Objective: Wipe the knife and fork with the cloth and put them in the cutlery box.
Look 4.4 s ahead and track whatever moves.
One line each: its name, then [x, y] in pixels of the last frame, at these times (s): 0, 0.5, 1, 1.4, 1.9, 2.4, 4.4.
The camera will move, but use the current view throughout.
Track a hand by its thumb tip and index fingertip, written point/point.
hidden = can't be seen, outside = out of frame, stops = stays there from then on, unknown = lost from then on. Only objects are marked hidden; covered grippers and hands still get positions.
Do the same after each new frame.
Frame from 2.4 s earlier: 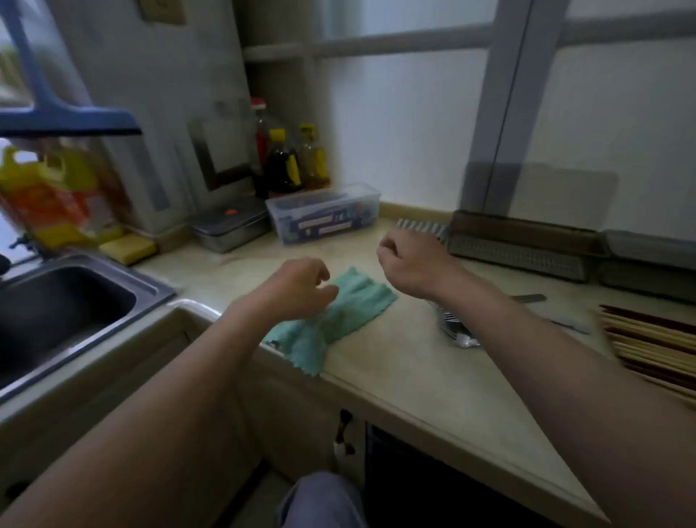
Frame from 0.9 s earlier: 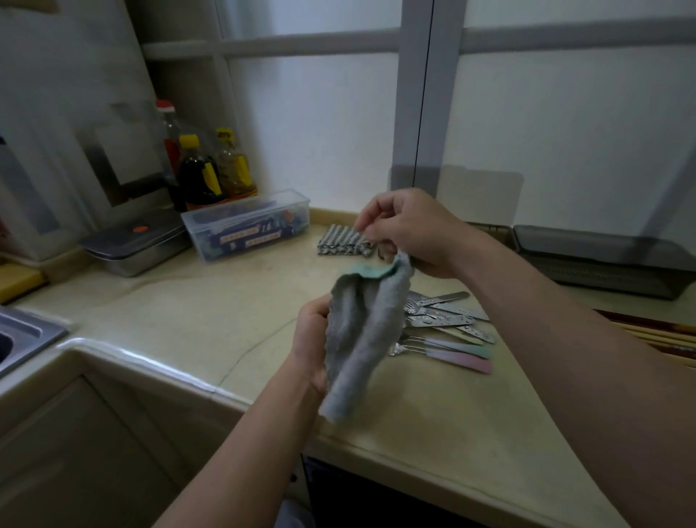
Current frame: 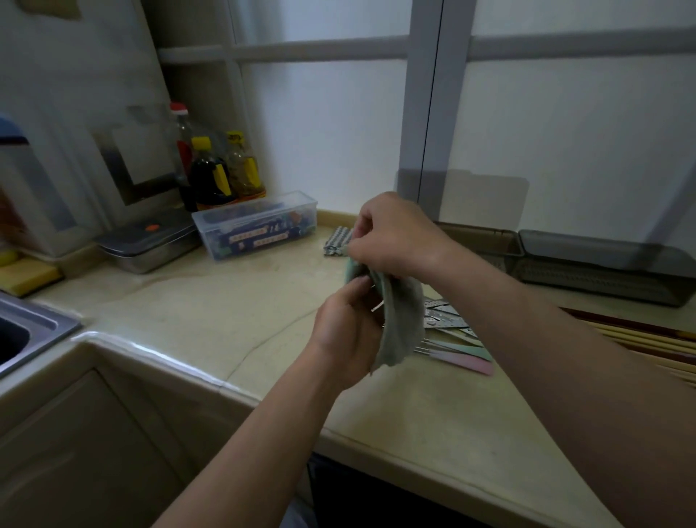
green and grey cloth: [394, 316] [374, 316] [359, 287] [402, 254] [405, 277] [405, 272] [443, 321]
silver fork: [439, 320] [439, 320] [439, 320] [439, 320] [441, 315] [450, 296] [474, 281]
left hand: [376, 278]/[398, 273] [366, 290]/[398, 290] [348, 267]/[366, 264] [397, 238]/[403, 234] [393, 245]/[418, 246] [396, 247]/[415, 247] [438, 304]/[457, 305]
right hand: [351, 247]/[351, 250] [373, 266]/[362, 266] [494, 297]/[478, 291] [482, 315]/[468, 305] [466, 320]/[459, 320] [485, 282]/[481, 275] [470, 271]/[462, 285]

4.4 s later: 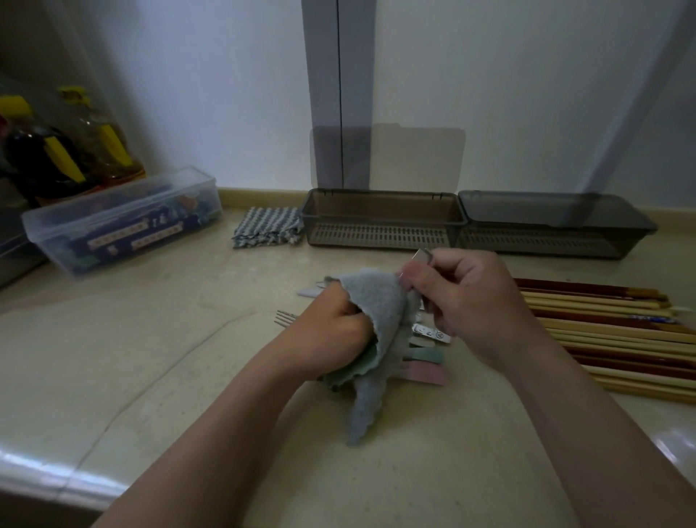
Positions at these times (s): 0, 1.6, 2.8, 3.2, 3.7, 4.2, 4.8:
green and grey cloth: [378, 332] [282, 256] [296, 261] [297, 259] [308, 264] [320, 269] [334, 278]
silver fork: [413, 272] [367, 235] stops
silver fork: [379, 293] [379, 293] [372, 297] [400, 256] [366, 316] [337, 336] [336, 215]
left hand: [372, 307]/[394, 309] [252, 230]/[275, 230] [258, 242]/[278, 250] [256, 238]/[278, 243] unknown
right hand: [407, 260]/[399, 279] [402, 204]/[393, 199] [400, 287]/[394, 286] [429, 217]/[427, 207] [367, 259]/[370, 253] [344, 334]/[375, 361] [372, 295]/[379, 320]

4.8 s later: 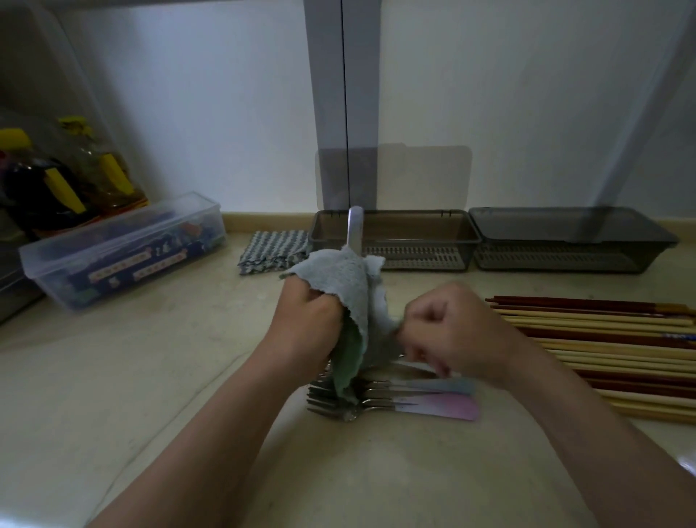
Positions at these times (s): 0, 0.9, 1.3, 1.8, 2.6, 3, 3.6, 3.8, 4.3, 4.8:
green and grey cloth: [353, 307] [353, 345] [309, 304] [304, 301] [315, 306] [322, 307] [349, 309] [335, 305] [309, 293] [340, 282]
silver fork: [356, 242] [438, 278] [418, 211] [378, 261] stops
silver table knife: [413, 327] [413, 327] [413, 327] [413, 327] [411, 327] [436, 275] [383, 360] [355, 384] [337, 372] [347, 341]
left hand: [343, 276]/[356, 275] [357, 313]/[364, 325] [286, 256]/[312, 255] [277, 250]/[300, 257] [299, 255]/[321, 264] [302, 264]/[320, 272] [355, 280]/[372, 280] [338, 268]/[355, 277] [295, 248]/[317, 259] [335, 266]/[360, 268]
right hand: [396, 324]/[406, 352] [480, 237]/[464, 257] [456, 206]/[444, 209] [433, 238]/[425, 237] [448, 320]/[447, 320] [500, 202]/[520, 183] [376, 283]/[376, 268] [363, 296]/[362, 275] [321, 369]/[344, 406] [331, 353]/[348, 416]

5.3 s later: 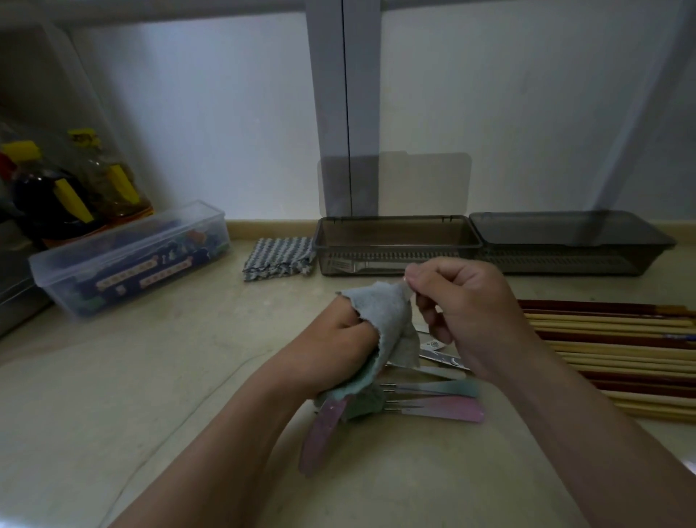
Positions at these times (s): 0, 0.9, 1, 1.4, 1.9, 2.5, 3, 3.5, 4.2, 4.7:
green and grey cloth: [381, 332] [324, 326] [319, 323] [316, 319] [311, 322] [312, 320] [317, 322] [318, 321] [349, 327] [340, 313]
silver table knife: [332, 414] [448, 242] [436, 230] [407, 232] [406, 245] stops
silver table knife: [415, 328] [415, 328] [415, 328] [415, 328] [415, 328] [406, 326] [408, 326] [456, 271] [401, 399] [376, 382]
left hand: [365, 321]/[376, 331] [319, 271]/[330, 283] [312, 274]/[317, 284] [305, 272]/[313, 285] [306, 274]/[310, 290] [303, 273]/[309, 286] [311, 279]/[320, 291] [302, 276]/[317, 291] [347, 286]/[369, 298] [333, 271]/[348, 282]
right hand: [414, 268]/[408, 294] [520, 230]/[516, 230] [503, 220]/[505, 221] [442, 219]/[447, 219] [450, 245]/[440, 234] [451, 328]/[455, 327] [449, 330]/[451, 330] [488, 233]/[489, 215] [368, 302]/[386, 298] [361, 346]/[370, 361]

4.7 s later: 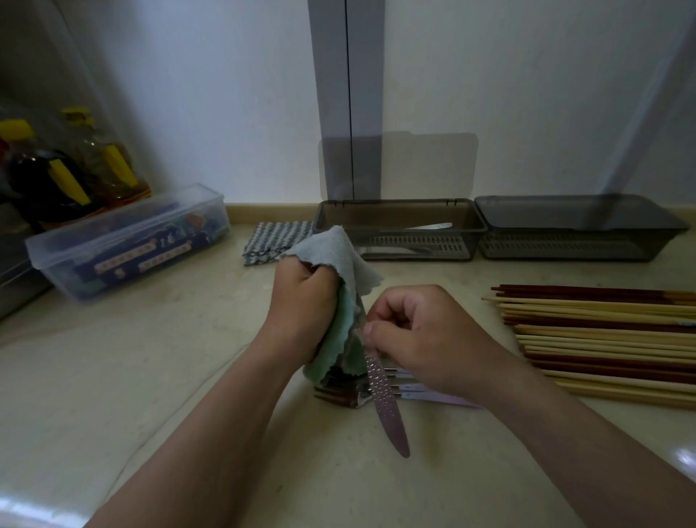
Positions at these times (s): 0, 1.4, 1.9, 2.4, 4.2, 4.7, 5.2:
green and grey cloth: [339, 296] hidden hidden [328, 307] [327, 306] [333, 311] [339, 316]
silver table knife: [375, 365] [481, 213] [401, 189] [400, 236] hidden hidden hidden
silver fork: [423, 337] [423, 337] [423, 337] [423, 337] [423, 337] [423, 337] [412, 327]
right hand: [361, 330]/[370, 345] [558, 182]/[555, 182] [453, 178]/[450, 174] [432, 213]/[429, 211] [431, 193]/[425, 196] [434, 296]/[424, 294] [443, 321]/[448, 324]

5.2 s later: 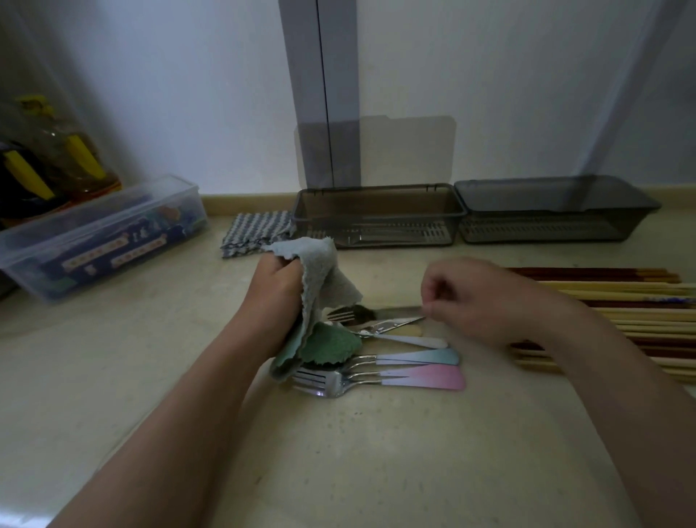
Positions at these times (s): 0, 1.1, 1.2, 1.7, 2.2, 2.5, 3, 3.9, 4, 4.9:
green and grey cloth: [318, 305] [322, 295] [327, 296] [321, 290] [323, 285] [330, 283] [341, 306] [331, 334] [320, 318] [292, 284]
silver fork: [391, 314] [358, 320] [357, 326] [347, 330] [343, 342] [336, 349] [355, 306] [432, 247] [443, 234] [375, 236]
left hand: [297, 258]/[311, 262] [314, 248]/[331, 261] [316, 254]/[333, 263] [310, 251]/[326, 259] [311, 255]/[328, 260] [323, 258]/[340, 265] [360, 274]/[369, 289] [357, 297]/[364, 310] [336, 278]/[353, 289] [274, 230]/[276, 254]
right hand: [423, 306]/[427, 309] [357, 331]/[369, 335] [349, 334]/[362, 337] [337, 320]/[347, 327] [335, 319]/[340, 328] [327, 320]/[327, 325] [372, 260]/[377, 284] [478, 201]/[461, 208] [491, 198]/[476, 200] [418, 200]/[415, 185]

